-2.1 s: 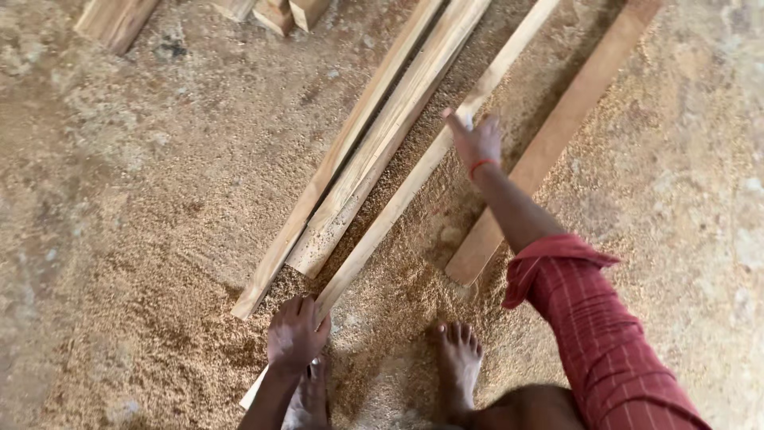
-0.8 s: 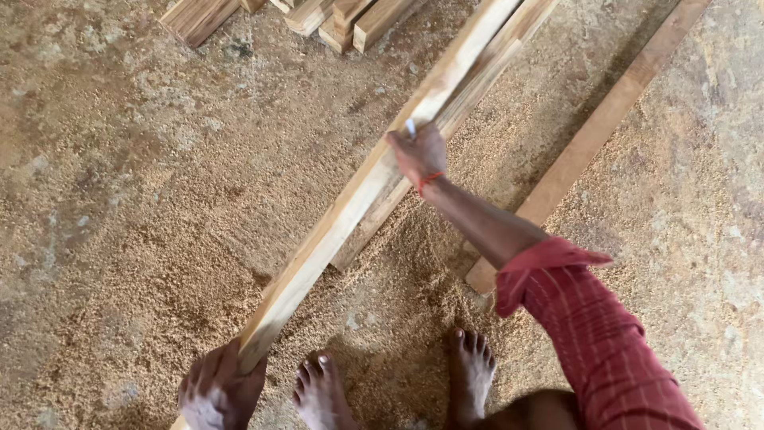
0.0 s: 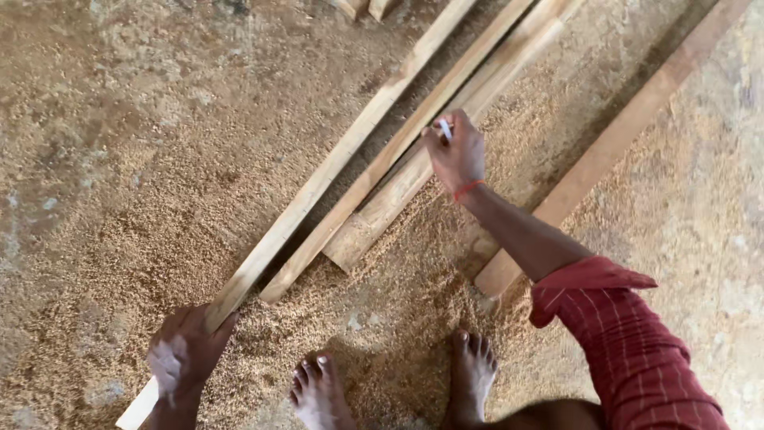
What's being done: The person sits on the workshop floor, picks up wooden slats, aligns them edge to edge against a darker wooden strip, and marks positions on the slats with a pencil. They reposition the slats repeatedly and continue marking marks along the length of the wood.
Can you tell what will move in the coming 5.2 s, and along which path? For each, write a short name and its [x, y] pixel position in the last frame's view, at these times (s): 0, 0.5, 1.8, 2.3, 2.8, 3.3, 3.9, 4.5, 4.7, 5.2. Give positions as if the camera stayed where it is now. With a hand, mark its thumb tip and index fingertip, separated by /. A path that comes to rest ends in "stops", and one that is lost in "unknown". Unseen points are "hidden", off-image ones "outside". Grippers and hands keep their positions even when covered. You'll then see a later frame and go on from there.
short thick wooden slat: [468, 105] [468, 105] [453, 145] [374, 160] [288, 121] [274, 108] [281, 124] stops
white marking pencil: [445, 129] [525, 192] [494, 241] [491, 242] [492, 240] [487, 241] [530, 209] [517, 300] [530, 289] [520, 342]
left hand: [236, 313]/[212, 311] [326, 260]/[296, 226] [356, 225]/[345, 208] [271, 258]/[245, 251] [215, 204]/[200, 192] [203, 189]/[182, 173] [377, 277]/[371, 257] [464, 364]/[458, 341] [507, 347]/[500, 323] [487, 324]/[478, 293]
right hand: [427, 124]/[438, 121] [514, 191]/[521, 197] [492, 244]/[493, 233] [491, 246]/[495, 241] [490, 244]/[496, 241] [486, 247]/[489, 242] [523, 210]/[527, 208] [505, 295]/[501, 296] [517, 288]/[512, 287] [501, 342]/[498, 332]

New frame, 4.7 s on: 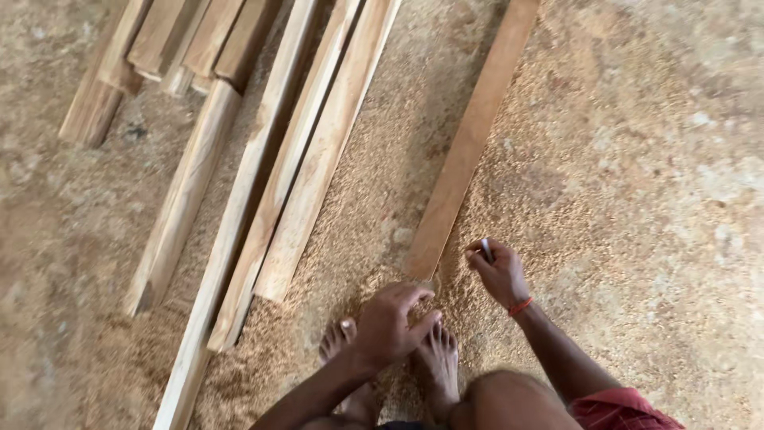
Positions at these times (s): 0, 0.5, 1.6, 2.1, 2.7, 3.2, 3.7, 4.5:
dark brown wooden strip: [474, 129] [474, 129] [487, 104] [498, 74] [460, 152] [461, 149] [456, 143] [465, 138]
white marking pencil: [486, 250] [477, 306] [532, 142] [536, 54] [419, 232] [428, 206] [441, 187] [461, 187]
left hand: [438, 315]/[430, 295] [442, 299]/[429, 272] [434, 296]/[403, 253] [434, 297]/[401, 252] [325, 367]/[306, 342] [303, 356]/[293, 337] [303, 339]/[296, 331] [306, 329]/[285, 326]
right hand: [471, 253]/[470, 253] [458, 312]/[457, 303] [515, 136]/[510, 146] [508, 54]/[509, 68] [400, 236]/[407, 242] [406, 206]/[416, 215] [419, 190]/[426, 200] [444, 185]/[436, 198]

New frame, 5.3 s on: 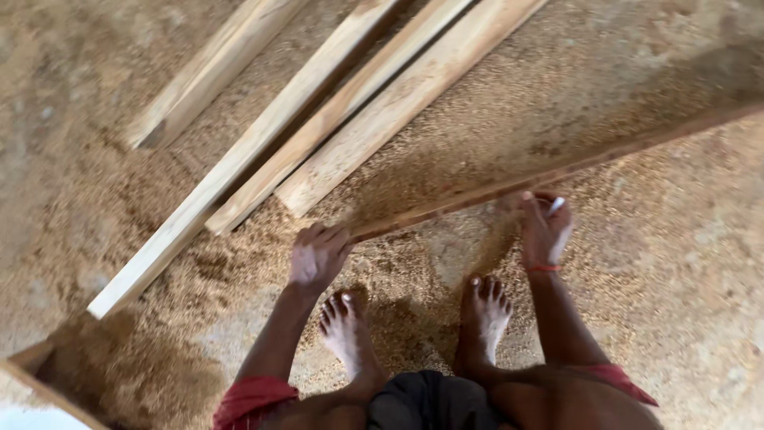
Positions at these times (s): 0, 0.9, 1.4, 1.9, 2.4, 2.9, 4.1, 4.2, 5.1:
wide pale wooden plank: [412, 96] [412, 96] [437, 62] [431, 79] [429, 76] [439, 78] [545, 140] [551, 139] [536, 150]
dark brown wooden strip: [561, 171] [505, 182] [514, 176] [563, 168] [607, 157] [504, 186] stops
white marking pencil: [556, 205] [553, 191] [550, 199] [561, 211] [548, 214] [527, 118] [546, 163] [560, 153] [514, 171]
left hand: [353, 244]/[347, 237] [316, 210]/[284, 180] [329, 207]/[288, 170] [316, 215]/[274, 178] [289, 190]/[260, 191] [291, 218]/[254, 210] [296, 233]/[276, 214] [301, 221]/[282, 199] [357, 224]/[349, 213]
right hand: [530, 192]/[536, 191] [529, 178]/[537, 168] [526, 188]/[537, 174] [537, 199]/[540, 191] [528, 203]/[522, 201] [525, 82]/[508, 93] [530, 133]/[524, 153] [537, 135]/[526, 146] [506, 197]/[506, 149]

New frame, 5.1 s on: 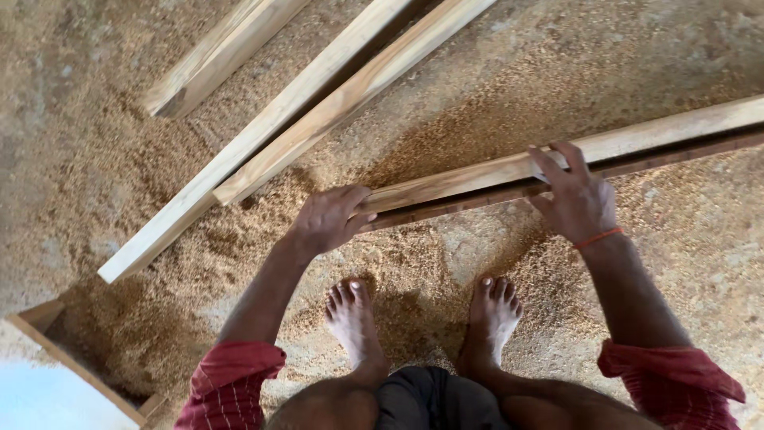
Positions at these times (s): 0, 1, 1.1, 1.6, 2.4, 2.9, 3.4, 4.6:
wide pale wooden plank: [567, 155] [514, 170] [513, 171] [506, 173] [507, 171] [505, 172] [508, 173] [512, 169]
dark brown wooden strip: [555, 183] [555, 183] [555, 183] [555, 183] [515, 189] [515, 190] [516, 190] [522, 187]
white marking pencil: [540, 174] [558, 168] [560, 167] [572, 167] [577, 166] [586, 162] [596, 160] [601, 156]
left hand: [371, 215]/[363, 203] [344, 219]/[346, 214] [345, 221]/[345, 218] [347, 230]/[345, 204] [358, 231]/[340, 210] [357, 233]/[345, 212] [356, 230]/[347, 208] [358, 226]/[354, 217]
right hand: [527, 201]/[534, 151] [529, 202]/[542, 148] [532, 200]/[544, 149] [543, 195]/[559, 154] [543, 181]/[561, 150] [555, 178]/[569, 153] [562, 177]/[576, 153] [563, 175]/[578, 147]

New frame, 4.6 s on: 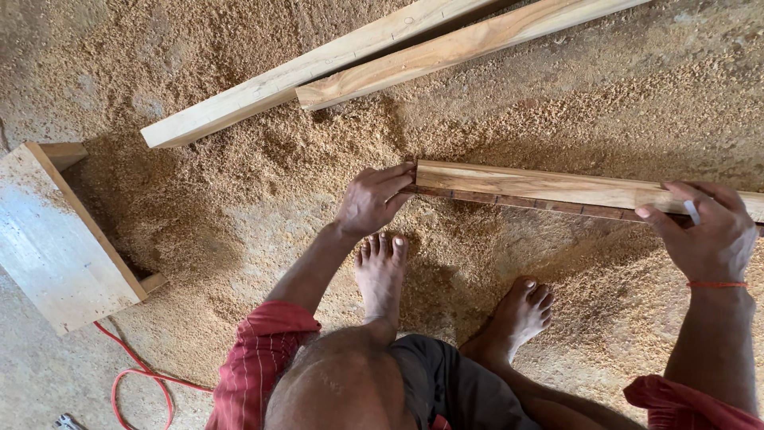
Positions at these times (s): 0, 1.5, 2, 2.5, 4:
wide pale wooden plank: [600, 191] [600, 192] [604, 192] [611, 193] [645, 230]
dark brown wooden strip: [589, 210] [589, 212] [593, 211] [600, 213] [621, 242]
white marking pencil: [692, 211] [697, 213] [691, 211] [687, 210] [610, 228]
left hand: [413, 189]/[413, 179] [414, 184]/[413, 182] [416, 189]/[414, 171] [435, 178]/[444, 151] [338, 213]/[340, 181]
right hand: [641, 215]/[672, 192] [646, 215]/[672, 193] [642, 214]/[671, 192] [635, 213]/[667, 191] [604, 236]/[616, 217]

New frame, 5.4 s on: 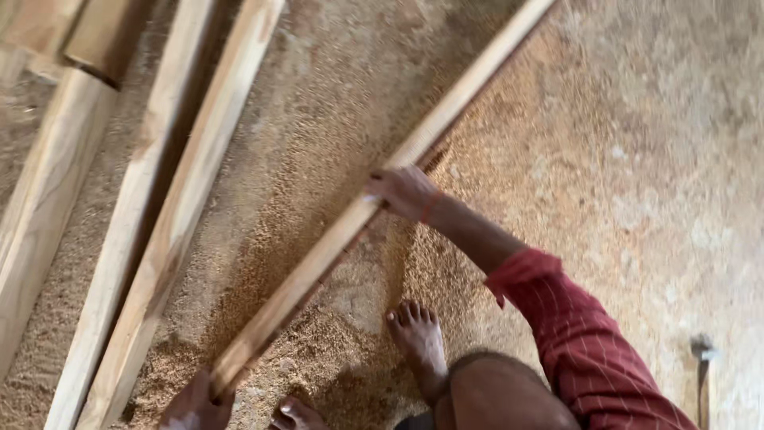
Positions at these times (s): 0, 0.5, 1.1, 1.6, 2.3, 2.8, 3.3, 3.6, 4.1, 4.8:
wide pale wooden plank: [388, 177] [421, 165] [430, 179] [445, 130] [412, 181] [436, 152] [410, 177] [408, 169] [381, 196] [376, 197]
dark brown wooden strip: [394, 191] [425, 179] [443, 188] [449, 146] [422, 193] [443, 168] [416, 194] [418, 181] [390, 210] [386, 209]
white marking pencil: [371, 197] [403, 183] [407, 219] [447, 128] [400, 199] [435, 155] [417, 172] [440, 137] [442, 129] [445, 122]
left hand: [228, 382]/[214, 368] [225, 334]/[211, 324] [260, 385]/[245, 376] [300, 299]/[285, 280] [258, 375]/[247, 355] [296, 327]/[277, 311] [264, 350]/[257, 338] [286, 315]/[283, 298] [285, 328]/[258, 311] [289, 317]/[259, 303]
right hand: [371, 199]/[371, 195] [397, 182]/[392, 180] [406, 220]/[401, 209] [448, 142]/[434, 125] [397, 200]/[385, 184] [437, 157]/[422, 146] [416, 176]/[407, 166] [441, 147]/[429, 136] [442, 147]/[430, 130] [436, 147]/[424, 128]

